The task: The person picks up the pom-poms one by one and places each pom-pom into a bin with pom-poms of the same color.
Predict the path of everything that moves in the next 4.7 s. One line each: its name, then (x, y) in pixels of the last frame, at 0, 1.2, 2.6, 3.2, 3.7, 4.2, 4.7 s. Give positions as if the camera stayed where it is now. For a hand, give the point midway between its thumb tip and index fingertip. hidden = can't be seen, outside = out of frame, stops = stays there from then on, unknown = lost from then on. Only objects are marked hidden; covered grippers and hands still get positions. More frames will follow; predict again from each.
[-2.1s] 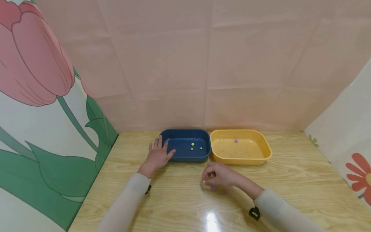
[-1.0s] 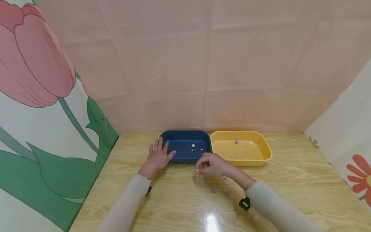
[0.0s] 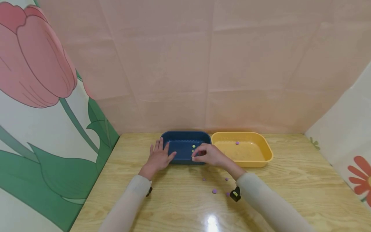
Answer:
small yellow pom-pom: (192, 157) (188, 149) (186, 158) stops
right hand: (199, 159) (193, 148) (196, 140) (205, 143) (210, 144) (222, 146) (241, 145)

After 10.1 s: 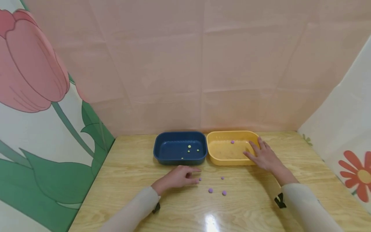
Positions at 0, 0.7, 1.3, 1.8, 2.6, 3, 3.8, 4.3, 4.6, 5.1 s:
small purple pom-pom: (200, 180) (200, 180) (200, 180) (200, 181) (200, 180) (203, 176) (209, 167) (213, 158) (214, 156) (216, 151)
left hand: (207, 177) (208, 180) (208, 181) (208, 182) (208, 180) (211, 177) (218, 168) (221, 159) (222, 156) (224, 152)

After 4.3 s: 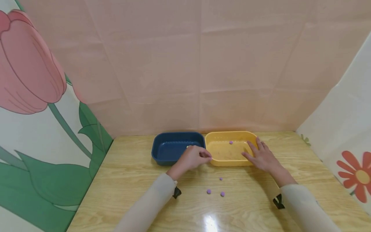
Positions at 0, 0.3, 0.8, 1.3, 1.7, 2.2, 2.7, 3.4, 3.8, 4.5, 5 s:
small purple pom-pom: (211, 159) (212, 156) (214, 152) (214, 148) (215, 145) stops
left hand: (219, 159) (220, 156) (223, 152) (223, 148) (223, 145) (223, 141) (223, 143) (228, 156) (230, 165) (231, 176) (230, 179)

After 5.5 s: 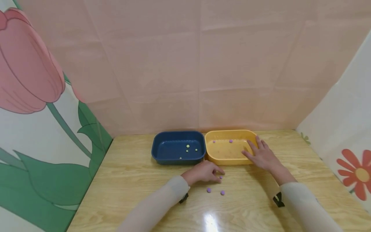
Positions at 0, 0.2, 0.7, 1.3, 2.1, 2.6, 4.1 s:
small purple pom-pom: (221, 178) (221, 178) (221, 178) (222, 178) (224, 173) (222, 165) (218, 148)
left hand: (231, 179) (231, 180) (230, 180) (231, 180) (232, 174) (230, 166) (227, 148)

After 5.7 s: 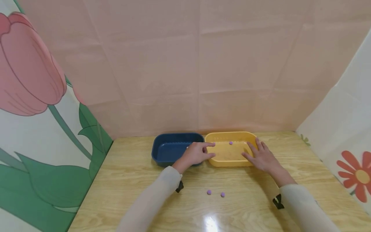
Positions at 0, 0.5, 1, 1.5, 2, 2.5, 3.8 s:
left hand: (223, 150) (221, 160) (220, 172) (219, 182) (218, 190) (218, 193) (220, 188)

